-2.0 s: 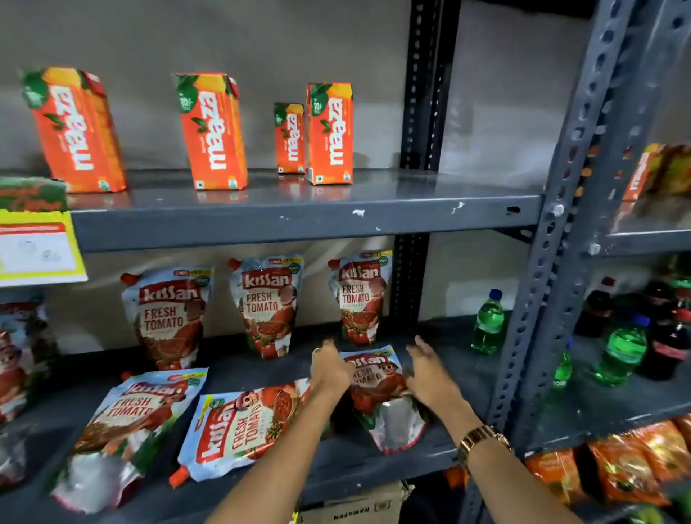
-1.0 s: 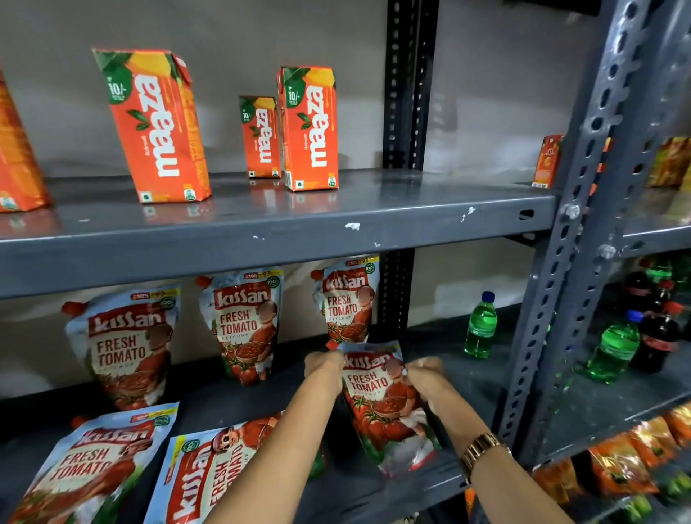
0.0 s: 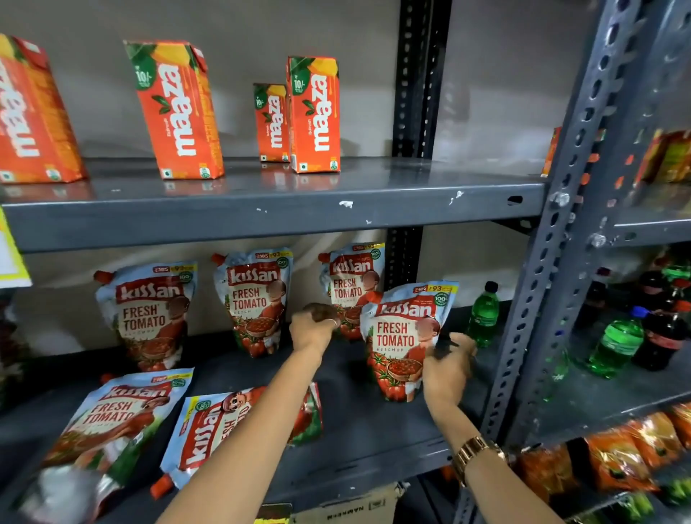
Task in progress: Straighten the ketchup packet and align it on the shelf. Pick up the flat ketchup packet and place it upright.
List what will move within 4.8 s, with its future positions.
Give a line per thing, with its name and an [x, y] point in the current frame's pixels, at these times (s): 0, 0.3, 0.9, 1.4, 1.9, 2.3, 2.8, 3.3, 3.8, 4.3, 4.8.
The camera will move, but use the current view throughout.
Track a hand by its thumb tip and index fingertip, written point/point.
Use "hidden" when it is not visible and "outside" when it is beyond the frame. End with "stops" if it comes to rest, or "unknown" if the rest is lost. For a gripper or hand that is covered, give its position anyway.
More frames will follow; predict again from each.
large Kissan ketchup pouch: [225, 429] [225, 429] [236, 435] [254, 427] [249, 434] [261, 393] [298, 368] stops
left hand: [340, 325]/[333, 318] [284, 350]/[280, 343] [266, 438]/[259, 482] [243, 420]/[236, 435] [238, 432]/[229, 434] [249, 406]/[247, 393] [272, 388]/[270, 362] [205, 403]/[204, 382] [75, 435]/[81, 408] [61, 448]/[53, 456] [69, 458]/[73, 465]
right hand: [431, 347]/[446, 340] [377, 355]/[384, 342] [304, 368]/[302, 370] [316, 392]/[326, 425] [286, 402]/[296, 422] [308, 390]/[297, 395] [330, 380]/[332, 364] [294, 395]/[297, 385] [206, 432]/[196, 419] [117, 432]/[133, 428] [122, 443]/[122, 445]

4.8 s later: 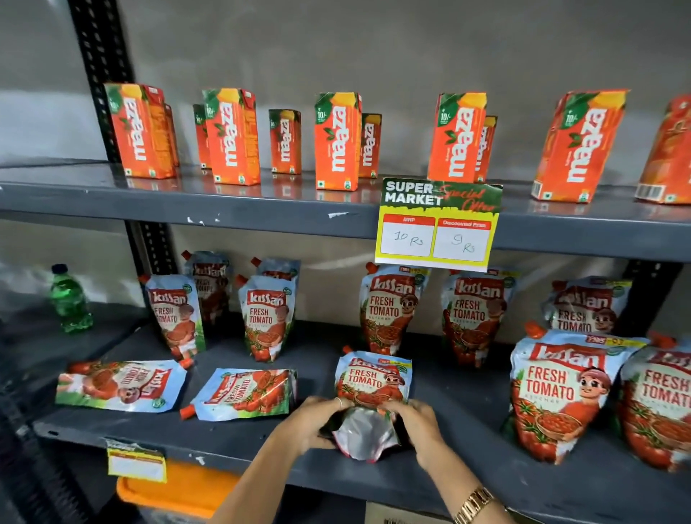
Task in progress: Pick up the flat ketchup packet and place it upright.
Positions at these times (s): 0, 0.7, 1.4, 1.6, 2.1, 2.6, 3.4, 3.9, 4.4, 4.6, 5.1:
large Kissan ketchup pouch: [369, 402] [364, 399] [354, 369] [354, 380] [351, 373] [368, 374] stops
small Kissan ketchup pouch: [243, 393] [243, 393] [243, 393] [243, 393] [243, 393] [243, 393] [234, 391] [231, 405] [227, 414] [228, 411] [254, 355]
left hand: [352, 405]/[349, 412] [348, 438]/[350, 414] [328, 419]/[327, 378] [326, 423]/[327, 378] [315, 433]/[310, 391] [223, 454]/[222, 420] [233, 410]/[233, 413] [210, 416]/[203, 423] [207, 413]/[199, 418] [200, 413]/[199, 412] [227, 368]/[226, 357]
right hand: [384, 407]/[387, 409] [378, 421]/[380, 395] [366, 409]/[377, 373] [364, 420]/[377, 385] [370, 427]/[385, 399] [316, 411]/[323, 391] [267, 380]/[276, 360] [241, 404]/[250, 404] [248, 405]/[248, 423] [250, 403]/[246, 422] [271, 387]/[282, 366]

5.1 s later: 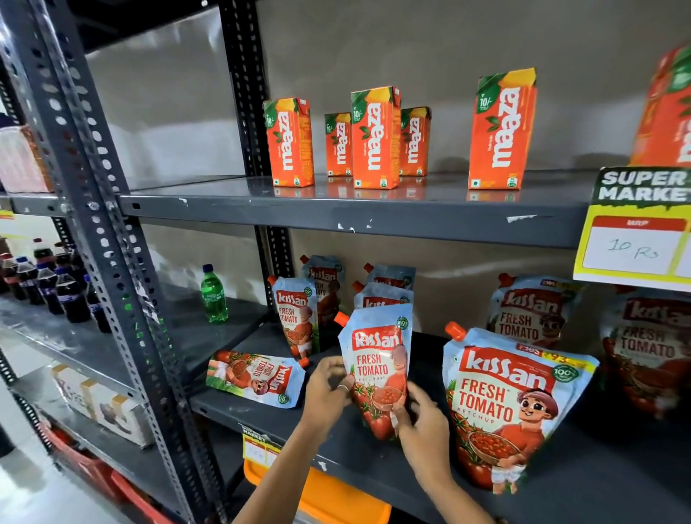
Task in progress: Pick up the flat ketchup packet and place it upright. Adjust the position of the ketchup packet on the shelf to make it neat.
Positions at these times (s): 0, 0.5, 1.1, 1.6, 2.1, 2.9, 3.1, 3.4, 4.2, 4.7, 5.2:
small Kissan ketchup pouch: [377, 367] [386, 383] stops
small Kissan ketchup pouch: [256, 378] [256, 378] [256, 378] [256, 378] [258, 377] [269, 391] [265, 392] [266, 391] [284, 355] [278, 355] [287, 355]
left hand: [349, 377]/[349, 366] [358, 387]/[359, 375] [278, 389]/[285, 375] [223, 376]/[228, 364] [222, 379]/[214, 352] [231, 386]/[221, 393] [228, 394]/[229, 404] [224, 402]/[223, 409] [281, 395]/[273, 387] [258, 387]/[250, 370] [263, 380]/[266, 368]
right hand: [394, 405]/[404, 383] [396, 421]/[414, 398] [343, 414]/[342, 401] [299, 400]/[293, 385] [281, 406]/[279, 387] [310, 388]/[324, 368] [309, 387]/[326, 372] [322, 376]/[320, 363] [308, 319]/[300, 315] [293, 350]/[315, 325] [290, 388]/[307, 365]

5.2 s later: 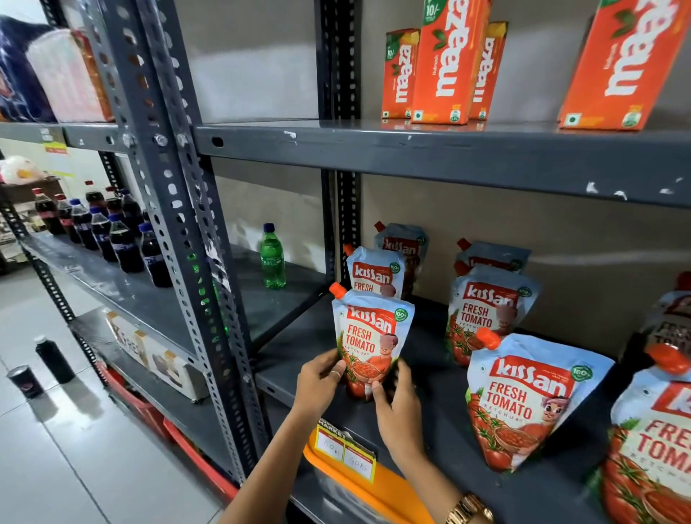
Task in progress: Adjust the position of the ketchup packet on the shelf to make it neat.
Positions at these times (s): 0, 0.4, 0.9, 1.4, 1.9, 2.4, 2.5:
small Kissan ketchup pouch: [526, 398] [526, 398] [526, 398] [526, 398] [515, 396] [452, 375] [455, 376]
small Kissan ketchup pouch: [369, 341] [337, 330] stops
left hand: [338, 366]/[339, 350] [311, 351]/[315, 341] [317, 361]/[306, 354] [408, 374]/[404, 366] [480, 411]/[480, 402] [424, 390]/[420, 378] [423, 389]/[419, 377]
right hand: [374, 381]/[393, 356] [344, 383]/[358, 348] [395, 387]/[395, 365] [529, 446]/[532, 426] [512, 435]/[522, 416] [455, 418]/[463, 407] [453, 418]/[462, 403]

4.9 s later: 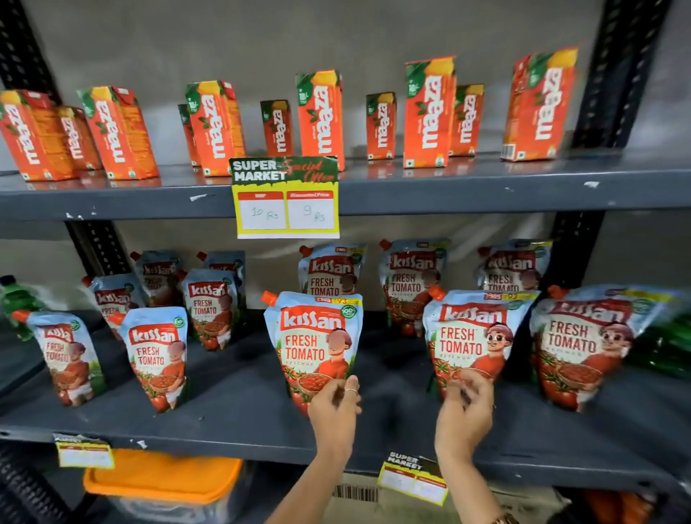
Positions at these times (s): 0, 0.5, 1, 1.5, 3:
large Kissan ketchup pouch: [585, 346] [585, 346] [585, 346] [585, 346] [568, 346]
large Kissan ketchup pouch: [471, 340] [478, 347] [470, 349] [446, 358] [432, 363]
left hand: [352, 378]/[359, 392] [459, 385]/[435, 367] [453, 381]/[447, 368] [421, 391]/[424, 386] [575, 382]/[542, 349]
right hand: [455, 381]/[461, 369] [479, 384]/[501, 368] [476, 392]/[493, 376] [460, 412]/[479, 399] [592, 374]/[603, 364]

